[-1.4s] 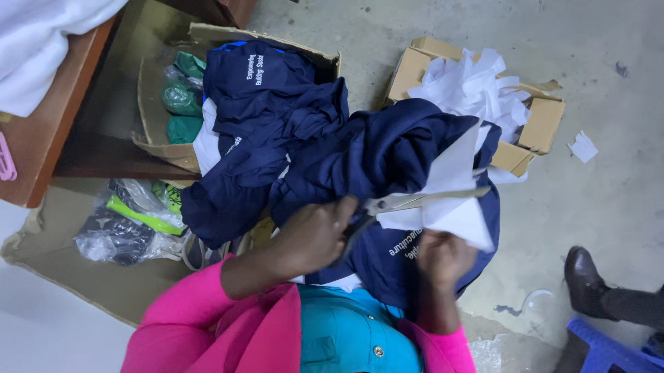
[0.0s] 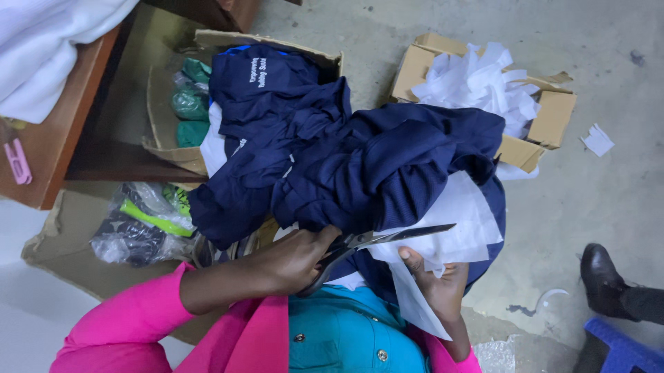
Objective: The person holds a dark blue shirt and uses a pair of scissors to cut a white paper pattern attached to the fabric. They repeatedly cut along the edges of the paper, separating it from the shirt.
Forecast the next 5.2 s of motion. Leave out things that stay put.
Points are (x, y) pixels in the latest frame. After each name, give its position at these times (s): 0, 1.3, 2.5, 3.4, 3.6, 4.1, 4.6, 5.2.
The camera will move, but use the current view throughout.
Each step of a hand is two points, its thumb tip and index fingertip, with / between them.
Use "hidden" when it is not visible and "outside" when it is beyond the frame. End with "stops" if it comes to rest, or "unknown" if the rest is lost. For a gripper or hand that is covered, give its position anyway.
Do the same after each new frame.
large black-handled scissors: (365, 239) (355, 245) (362, 237) (377, 238) (376, 240) (389, 230) (395, 219) (370, 154)
dark blue shirt: (399, 176) (408, 176) (410, 174) (401, 171) (403, 172) (405, 172) (413, 165) (408, 189)
white backing paper piece: (441, 236) (435, 243) (424, 267) (412, 261) (407, 265) (395, 260) (399, 251) (471, 227)
left hand: (317, 272)/(339, 246) (310, 267)/(331, 233) (310, 238)/(339, 220) (319, 268)/(341, 248) (334, 273)/(349, 245) (338, 259)/(358, 240) (364, 255)/(370, 246) (385, 187)/(380, 153)
right hand: (403, 254)/(417, 239) (427, 253)/(431, 270) (418, 274)/(428, 253) (441, 252)/(443, 255) (432, 256)/(437, 249) (417, 249)/(411, 234) (419, 225)/(415, 220) (499, 186)/(484, 173)

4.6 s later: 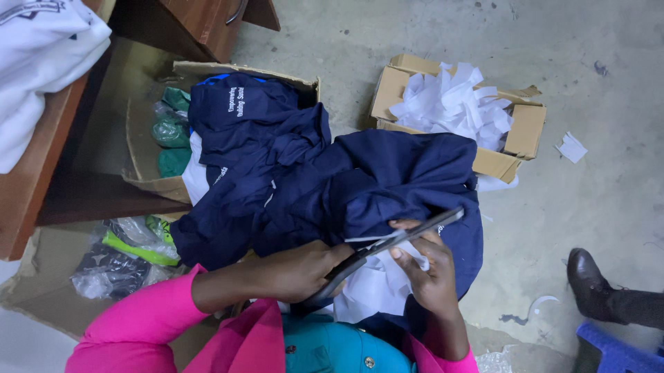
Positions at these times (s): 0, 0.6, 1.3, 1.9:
large black-handled scissors: (371, 250) (346, 183) (305, 228) (288, 229)
dark blue shirt: (386, 195) (386, 215) (405, 252) (382, 252)
white backing paper piece: (376, 284) (445, 255) (494, 145) (471, 122)
left hand: (343, 289)/(349, 278) (363, 215)/(356, 180) (321, 291)/(324, 257) (312, 290)/(317, 251)
right hand: (394, 255)/(391, 249) (468, 214)/(456, 198) (473, 132)/(492, 122) (426, 132)/(433, 121)

